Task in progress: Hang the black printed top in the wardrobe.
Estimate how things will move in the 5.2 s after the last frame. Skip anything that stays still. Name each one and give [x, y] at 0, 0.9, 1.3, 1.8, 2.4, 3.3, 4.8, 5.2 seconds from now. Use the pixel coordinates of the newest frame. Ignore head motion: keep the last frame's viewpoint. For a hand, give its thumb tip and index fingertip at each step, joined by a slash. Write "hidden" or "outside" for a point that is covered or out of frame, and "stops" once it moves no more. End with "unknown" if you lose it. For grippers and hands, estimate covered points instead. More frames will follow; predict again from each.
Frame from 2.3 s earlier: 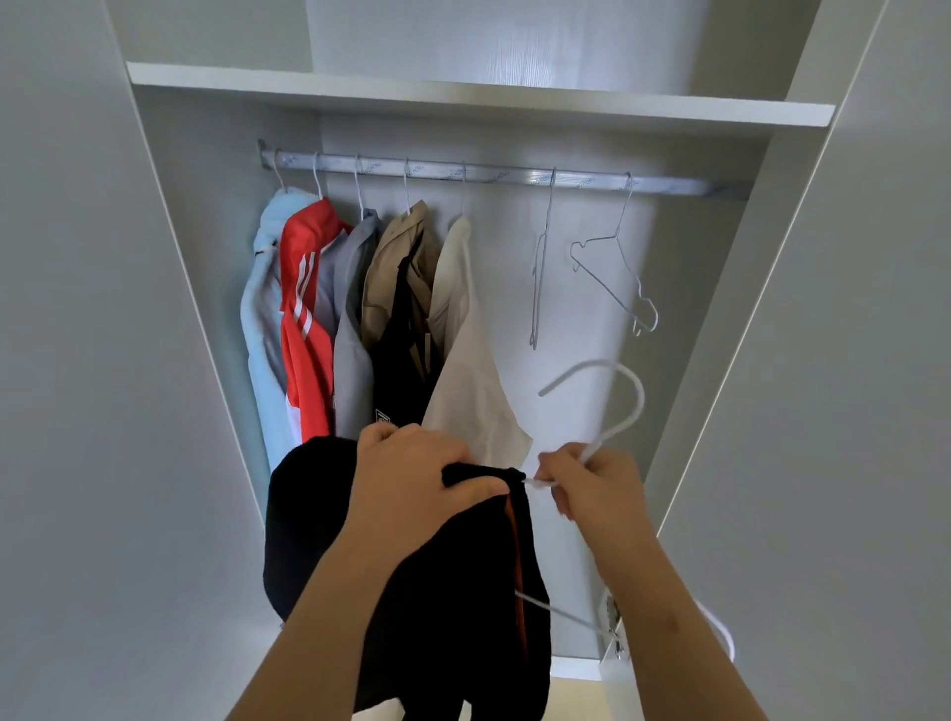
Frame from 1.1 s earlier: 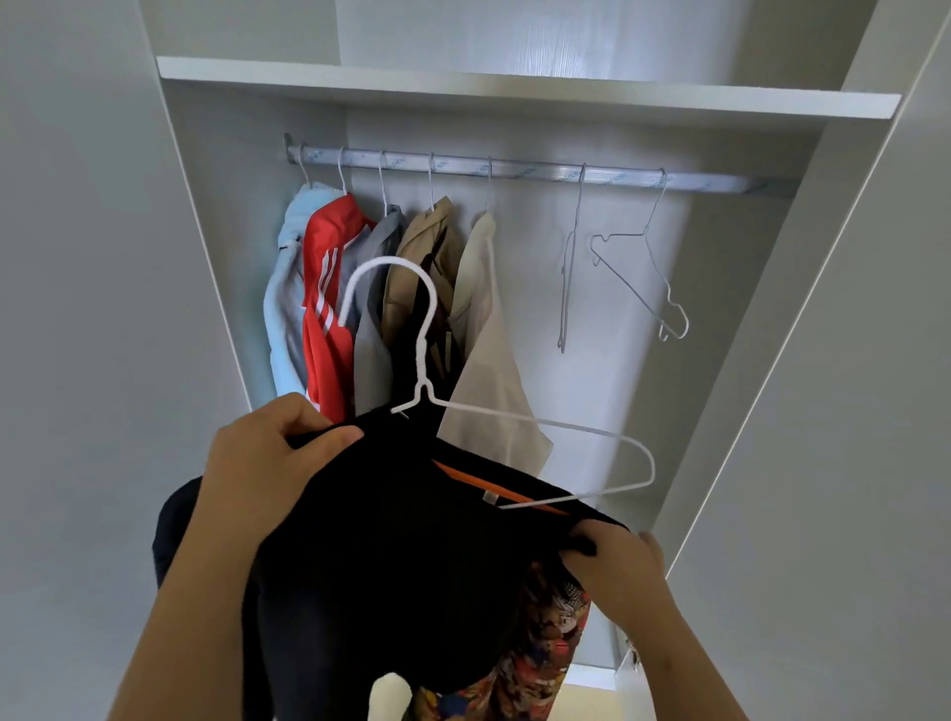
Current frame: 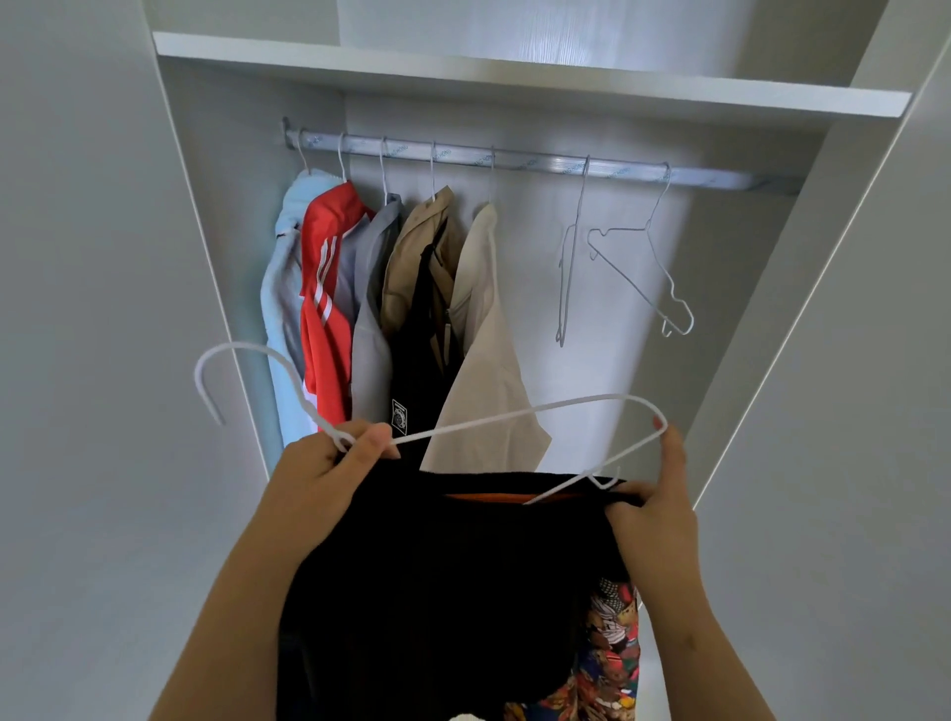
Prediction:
black top with printed sleeve: [453, 595] [429, 623] [441, 636] [460, 637] [473, 619] [544, 650] [529, 421] [512, 366]
white wire hanger: [394, 442] [399, 518] [453, 483] [488, 482] [530, 461] [624, 521] [547, 351] [535, 297]
cream garment: [487, 357] [487, 357] [487, 357] [487, 357] [487, 357] [487, 357] [485, 321] [465, 302]
left hand: [388, 423]/[395, 464] [417, 497]/[369, 543] [489, 475]/[439, 510] [518, 483]/[461, 505] [466, 459]/[417, 483] [524, 477]/[516, 494] [510, 308]/[516, 298] [480, 276]/[487, 276]
right hand: [612, 507]/[645, 408] [661, 531]/[637, 510] [518, 516]/[499, 523] [503, 484]/[526, 507] [563, 472]/[577, 487] [606, 531]/[640, 556] [539, 379]/[529, 377] [525, 315]/[518, 313]

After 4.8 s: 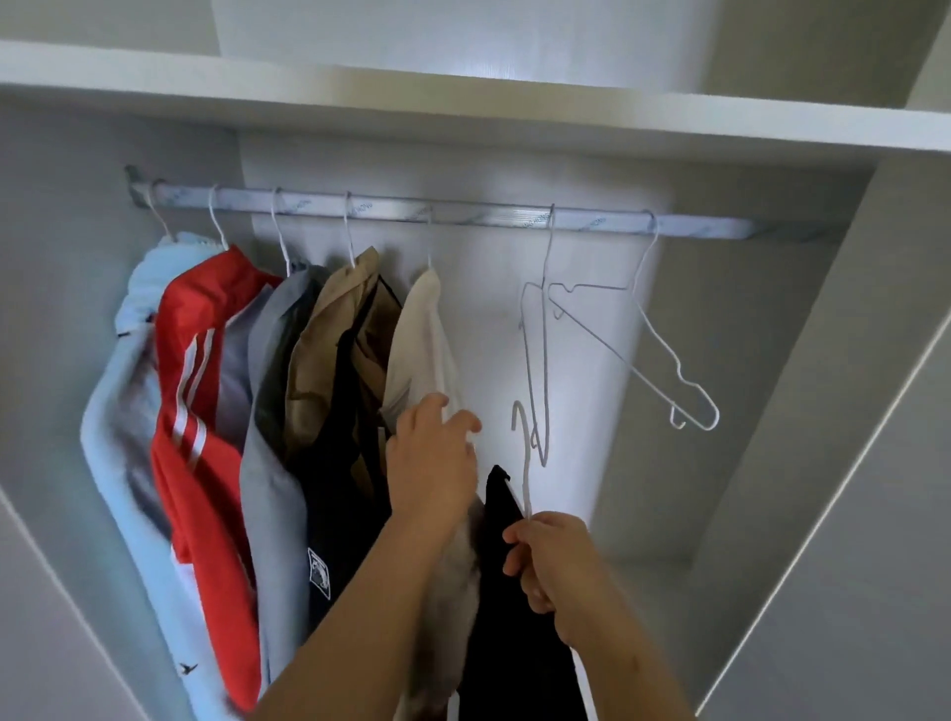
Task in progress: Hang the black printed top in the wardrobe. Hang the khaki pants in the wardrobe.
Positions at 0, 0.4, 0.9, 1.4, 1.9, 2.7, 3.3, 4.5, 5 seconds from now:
black top with printed sleeve: [513, 624] [478, 515] [488, 392] [484, 394] [467, 441] [448, 486] [481, 564] hidden hidden
white wire hanger: [528, 498] [502, 406] [495, 260] [484, 273] [478, 290] [478, 290] [478, 290] hidden hidden
cream garment: [431, 476] [406, 435] [423, 380] [425, 374] [407, 402] [383, 448] [379, 569] hidden hidden
left hand: [468, 429]/[476, 410] [423, 372]/[433, 369] [431, 319]/[441, 300] [430, 323]/[441, 295] [402, 392]/[414, 339] [392, 455]/[387, 424] outside unknown
right hand: [520, 540]/[505, 544] [490, 430]/[479, 430] [490, 283]/[476, 279] [476, 288]/[466, 290] [445, 376]/[470, 330] [439, 447]/[460, 412] outside unknown

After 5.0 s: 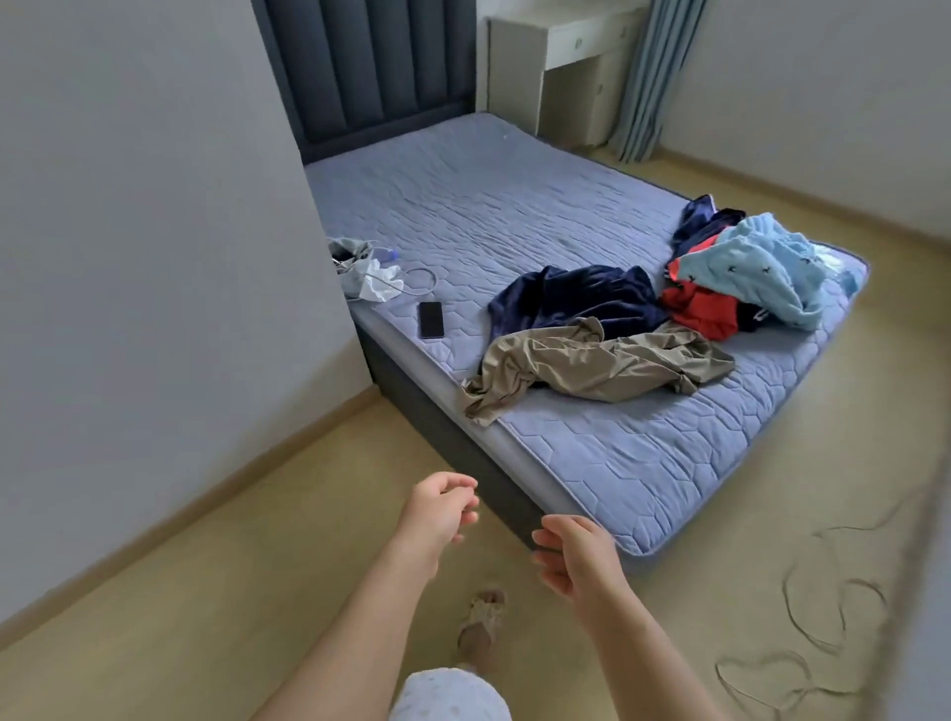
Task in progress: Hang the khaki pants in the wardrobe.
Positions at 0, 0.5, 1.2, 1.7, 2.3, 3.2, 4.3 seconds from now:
khaki pants: [594, 364] [594, 364] [594, 364] [612, 378] [625, 384] [645, 334] [657, 311]
left hand: [464, 491]/[478, 485] [555, 363]/[567, 361] [625, 358]/[632, 357] [643, 379]/[646, 355] [652, 395]/[647, 398] [643, 228]/[658, 215] [670, 185]/[689, 190]
right hand: [544, 527]/[538, 526] [613, 386]/[606, 387] [687, 353]/[686, 346] [703, 388]/[701, 383] [692, 377]/[691, 383] [669, 271]/[668, 277] [669, 259]/[664, 221]

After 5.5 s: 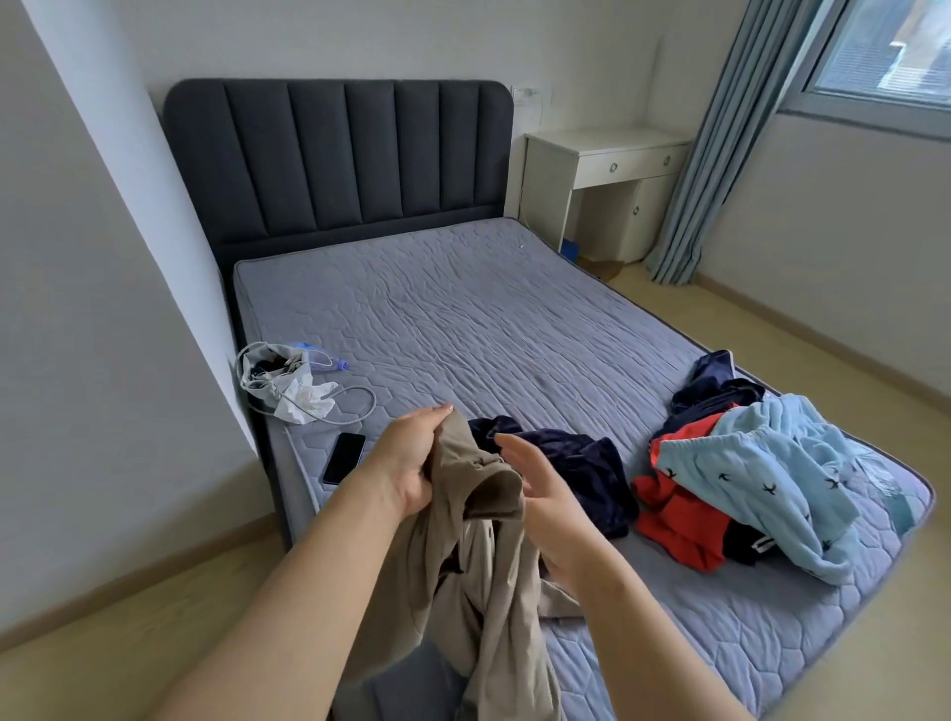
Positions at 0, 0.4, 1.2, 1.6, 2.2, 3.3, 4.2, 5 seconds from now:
khaki pants: [468, 572] [475, 582] [469, 561] [502, 552] [472, 554] [465, 552] [355, 581] outside
left hand: [457, 403]/[471, 415] [508, 468]/[489, 446] [465, 430]/[487, 427] [496, 496]/[500, 466] [486, 392]/[499, 391] [429, 397]/[436, 383] [310, 480]/[326, 493] outside
right hand: [474, 495]/[487, 435] [510, 461]/[498, 468] [454, 525]/[453, 463] [518, 448]/[502, 446] [449, 497]/[444, 490] [471, 470]/[458, 473] [389, 446]/[359, 458] outside

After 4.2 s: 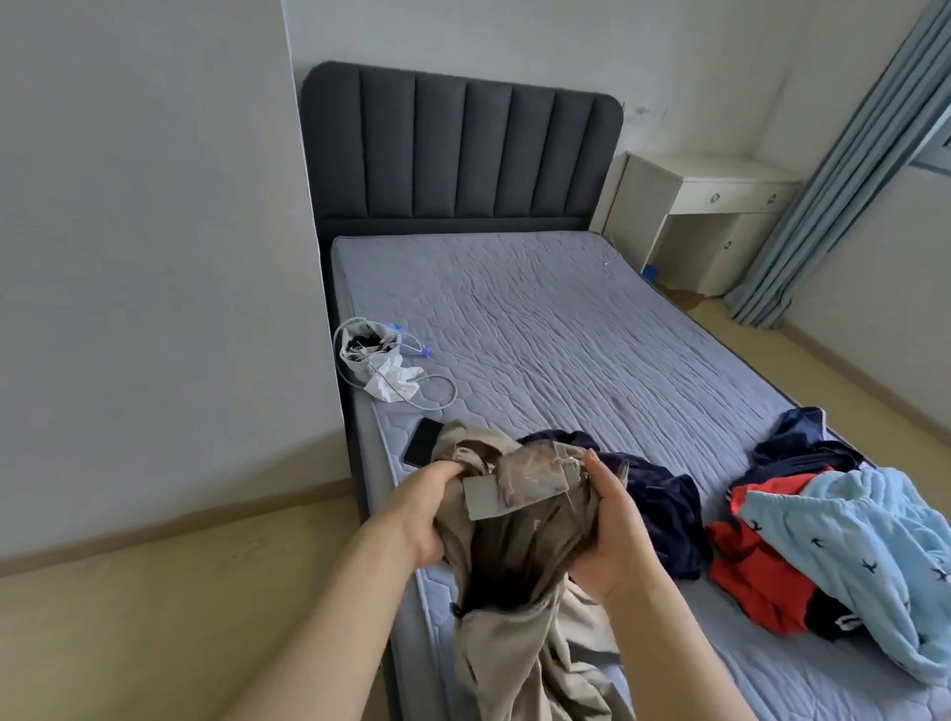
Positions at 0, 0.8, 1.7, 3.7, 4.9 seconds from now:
khaki pants: [523, 572] outside hidden hidden hidden
left hand: [473, 466]/[492, 482] outside unknown
right hand: [568, 450]/[537, 456] [170, 709]/outside unknown

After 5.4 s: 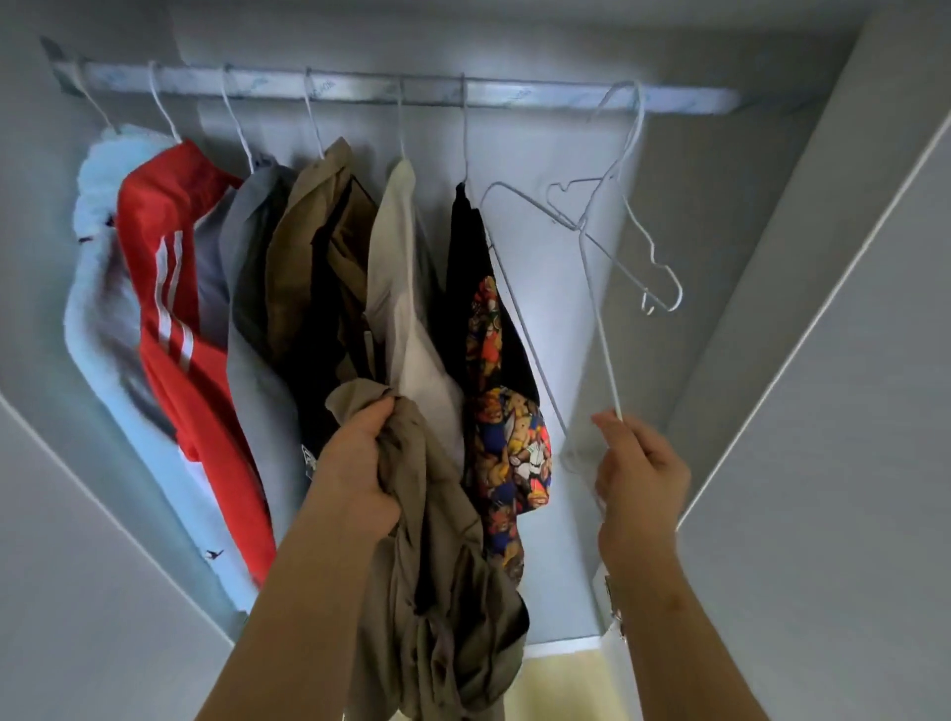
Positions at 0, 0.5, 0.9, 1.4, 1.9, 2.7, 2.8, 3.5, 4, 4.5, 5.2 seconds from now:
khaki pants: [431, 565] [550, 673] outside outside outside outside outside outside outside outside outside
white wire hanger: [565, 297] [579, 365] [668, 510] [675, 682] [688, 711] outside outside outside [723, 677] outside outside
left hand: [392, 390]/[419, 393] [527, 447]/[555, 466] [522, 568]/[562, 591] [492, 636]/[558, 689] [535, 669]/[556, 720] [351, 705]/outside [419, 701]/outside outside/[617, 667] [660, 702]/[614, 627] outside/[687, 684] outside
right hand: [598, 414]/[587, 415] [788, 574]/[774, 598] outside outside [813, 640]/[793, 705] outside [762, 715]/outside [727, 687]/outside [857, 696]/outside outside [701, 695]/[693, 708]

